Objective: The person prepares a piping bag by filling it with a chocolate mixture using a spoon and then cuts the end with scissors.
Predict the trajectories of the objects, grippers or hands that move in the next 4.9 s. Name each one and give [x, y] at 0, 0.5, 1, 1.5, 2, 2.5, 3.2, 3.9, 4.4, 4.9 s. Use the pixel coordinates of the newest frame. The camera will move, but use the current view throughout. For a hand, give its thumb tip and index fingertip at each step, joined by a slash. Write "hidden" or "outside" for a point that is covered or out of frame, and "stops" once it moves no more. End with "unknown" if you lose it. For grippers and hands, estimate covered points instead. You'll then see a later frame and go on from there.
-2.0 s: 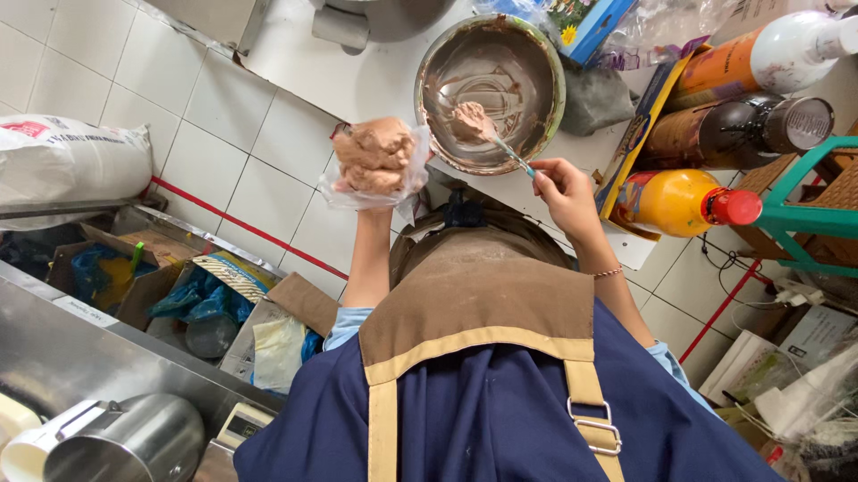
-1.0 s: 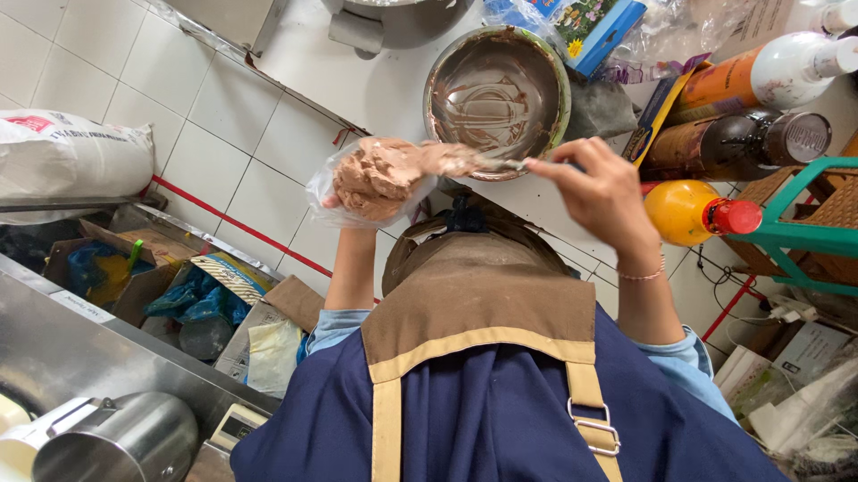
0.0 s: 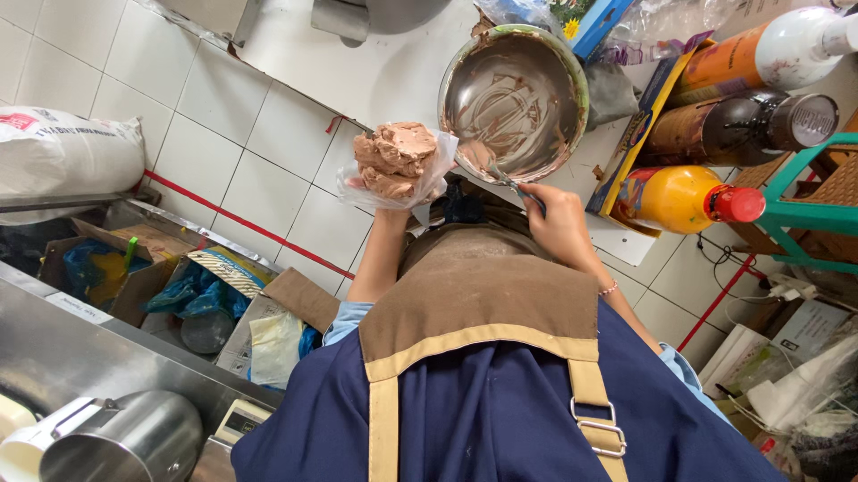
piping bag of chocolate cream: [395, 165] [379, 164] [385, 160] [359, 152] [389, 174] [381, 167] hidden hidden hidden hidden
spoon with teal handle: [499, 175] [520, 146] [472, 162] [489, 123] [537, 198] [553, 124] [528, 113] [473, 172] [528, 133] [483, 174]
right hand: [528, 199]/[522, 185] [541, 179]/[539, 165] [499, 198]/[495, 184] [521, 171]/[514, 155] [564, 236]/[561, 216] [583, 135]/[582, 135] [572, 161]/[561, 149] [517, 167]/[506, 156] [573, 139]/[558, 129] [509, 156]/[500, 162]

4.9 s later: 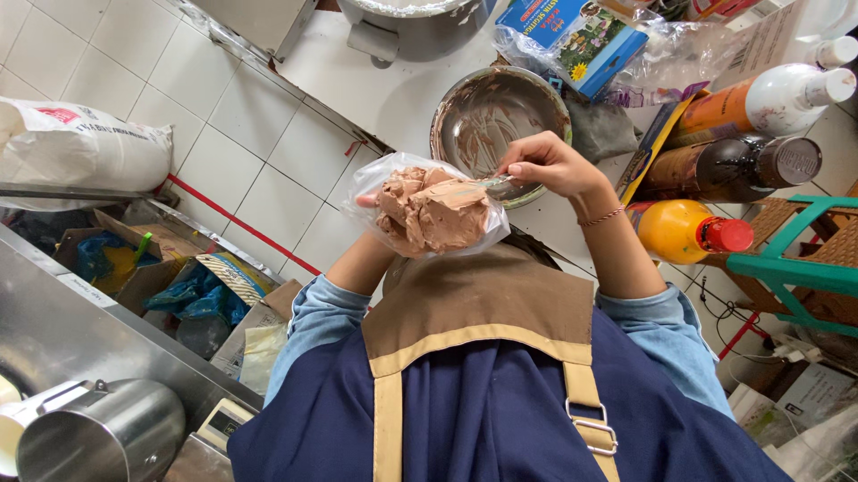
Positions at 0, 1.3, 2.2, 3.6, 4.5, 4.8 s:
piping bag of chocolate cream: hidden hidden [432, 155] [496, 202] [636, 236] [726, 312]
spoon with teal handle: [488, 185] [507, 154] [518, 139] stops
right hand: [513, 170]/[505, 177] [550, 166]/[547, 155] [501, 142]/[487, 148] [592, 172]/[581, 184] [612, 262]/[659, 213] [688, 310]/[709, 275]

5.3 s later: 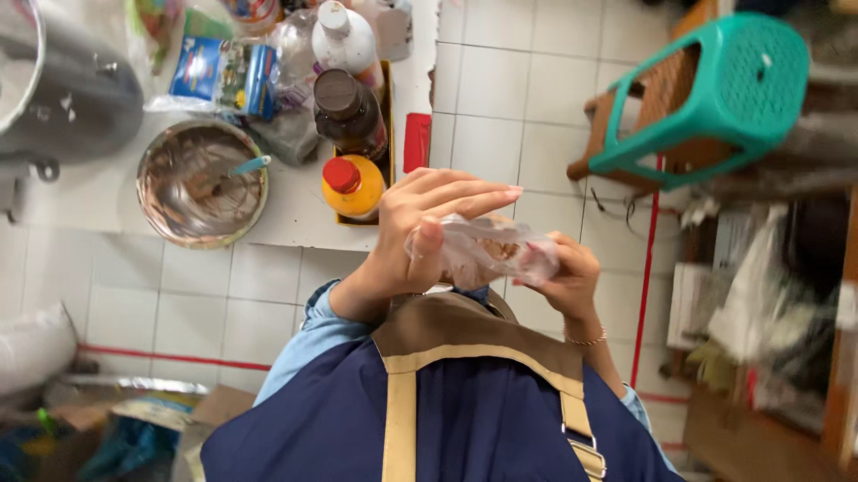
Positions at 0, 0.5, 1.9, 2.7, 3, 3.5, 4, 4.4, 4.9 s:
piping bag of chocolate cream: [485, 250] [611, 92] outside outside outside outside outside outside outside
left hand: [438, 220]/[509, 194] outside outside outside outside outside outside outside outside
right hand: [516, 275]/[530, 243] [616, 131]/[627, 84] outside outside outside outside outside outside outside

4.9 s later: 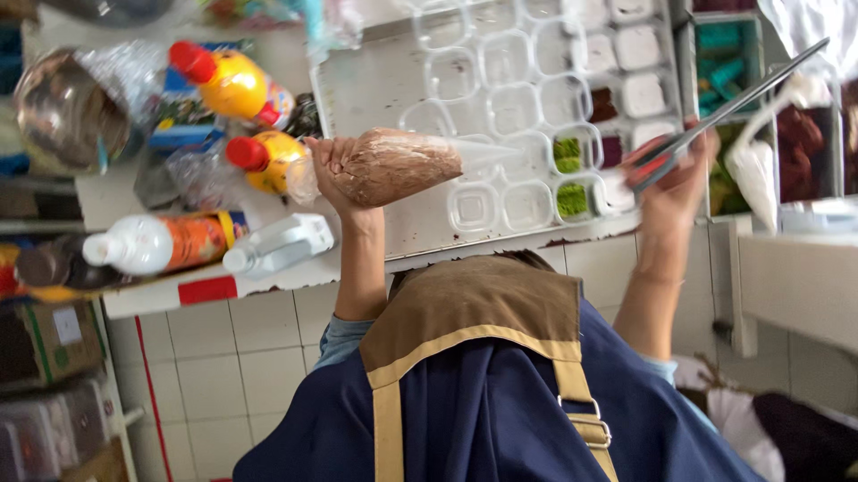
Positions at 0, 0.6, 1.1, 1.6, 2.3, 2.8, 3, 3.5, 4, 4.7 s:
piping bag of chocolate cream: [395, 166] [231, 283] [214, 312] [213, 317] [213, 330] [231, 292] [293, 251] [588, 173] [695, 112] [663, 86]
scissors with grey and red handles: [704, 127] [381, 202] [342, 214] [340, 217] [390, 181] [373, 197] stops
left hand: [300, 143]/[325, 165] [95, 363]/[145, 358] [90, 404]/[138, 392] [89, 411]/[139, 396] [96, 427]/[137, 414] [84, 382]/[142, 366] [150, 283]/[206, 285] [653, 164]/[642, 158] [791, 129]/[806, 101] [732, 90]/[716, 100]
right hand: [625, 172]/[687, 129] [405, 281]/[374, 213] [362, 293]/[330, 229] [353, 293]/[330, 238] [380, 215]/[390, 197] [370, 212]/[372, 193] [396, 248]/[387, 156] [531, 201]/[553, 140] [637, 83]/[670, 58] [639, 61]/[628, 73]

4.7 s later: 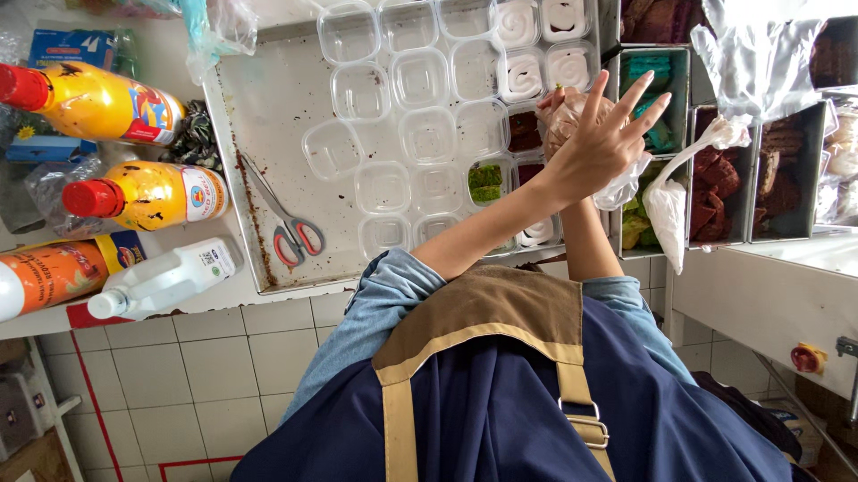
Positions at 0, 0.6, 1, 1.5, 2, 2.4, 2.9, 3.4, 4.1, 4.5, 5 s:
piping bag of chocolate cream: [576, 123] [570, 119] [552, 121] [560, 139] [572, 141] [571, 133] [559, 126] [568, 131] [561, 122] [553, 114] [446, 127]
left hand: [637, 140]/[623, 147] [630, 129]/[622, 123] [621, 124]/[617, 114] [630, 142]/[618, 141] [631, 147]/[627, 143] [627, 142]/[622, 136] [617, 131]/[608, 125] [625, 138]/[618, 135] [615, 129]/[607, 125] [586, 106]/[586, 69] [451, 109]/[453, 92]
right hand: [556, 93]/[548, 101] [551, 93]/[539, 104] [541, 95]/[529, 107] [541, 112]/[524, 124] [556, 118]/[545, 123] [549, 118]/[549, 114] [538, 111]/[551, 96] [530, 121]/[554, 95] [523, 122]/[565, 79] [520, 138]/[573, 63] [399, 215]/[413, 133]

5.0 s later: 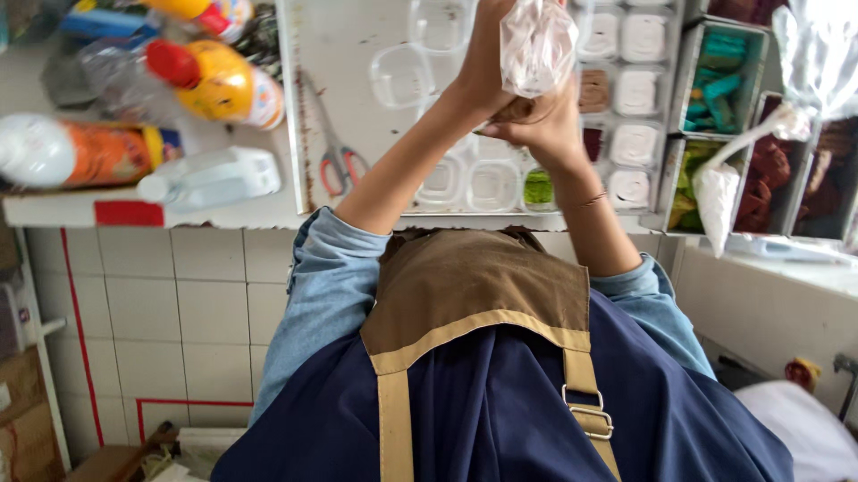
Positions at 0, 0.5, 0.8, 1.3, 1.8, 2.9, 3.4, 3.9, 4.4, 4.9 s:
piping bag of chocolate cream: [536, 56] [345, 115] [347, 108] [343, 105] [373, 124] stops
clear plastic glove: [821, 56] [821, 56] [821, 56] [821, 56] [821, 56] [748, 61] [628, 147] [618, 141] [631, 119] [668, 129]
left hand: [567, 20]/[564, 10] [321, 61]/[273, 15] [331, 105]/[296, 56] [386, 107]/[378, 71] [557, 88]/[560, 66] [718, 146]/[713, 108] [667, 118]/[641, 132] [670, 107]/[657, 122] [664, 103]/[670, 108] [731, 176]/[733, 168]
right hand: [487, 130]/[515, 46] [317, 112]/[325, 85] [316, 105]/[325, 95] [340, 171]/[352, 129] [834, 137]/[843, 142] [740, 117]/[757, 111] [716, 132]/[733, 124] [722, 128]/[736, 105] [802, 137]/[804, 121] [743, 194]/[756, 169]

